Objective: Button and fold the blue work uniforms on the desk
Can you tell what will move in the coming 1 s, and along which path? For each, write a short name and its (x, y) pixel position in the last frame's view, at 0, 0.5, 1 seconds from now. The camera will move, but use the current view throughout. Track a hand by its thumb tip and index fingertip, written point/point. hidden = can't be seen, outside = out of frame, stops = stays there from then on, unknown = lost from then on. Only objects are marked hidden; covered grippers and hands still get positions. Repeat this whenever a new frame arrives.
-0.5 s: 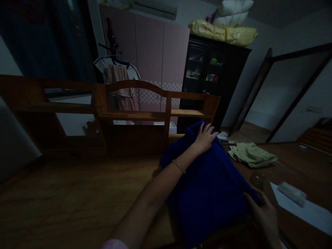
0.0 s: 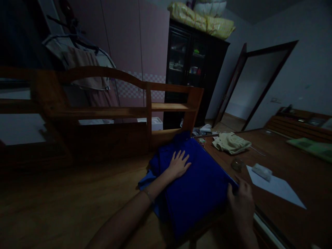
left hand: (191, 164)/(190, 155) (172, 161)/(172, 151) (189, 194)/(189, 175)
right hand: (230, 183)/(236, 176) (194, 179)/(200, 166) (207, 178)/(210, 169)

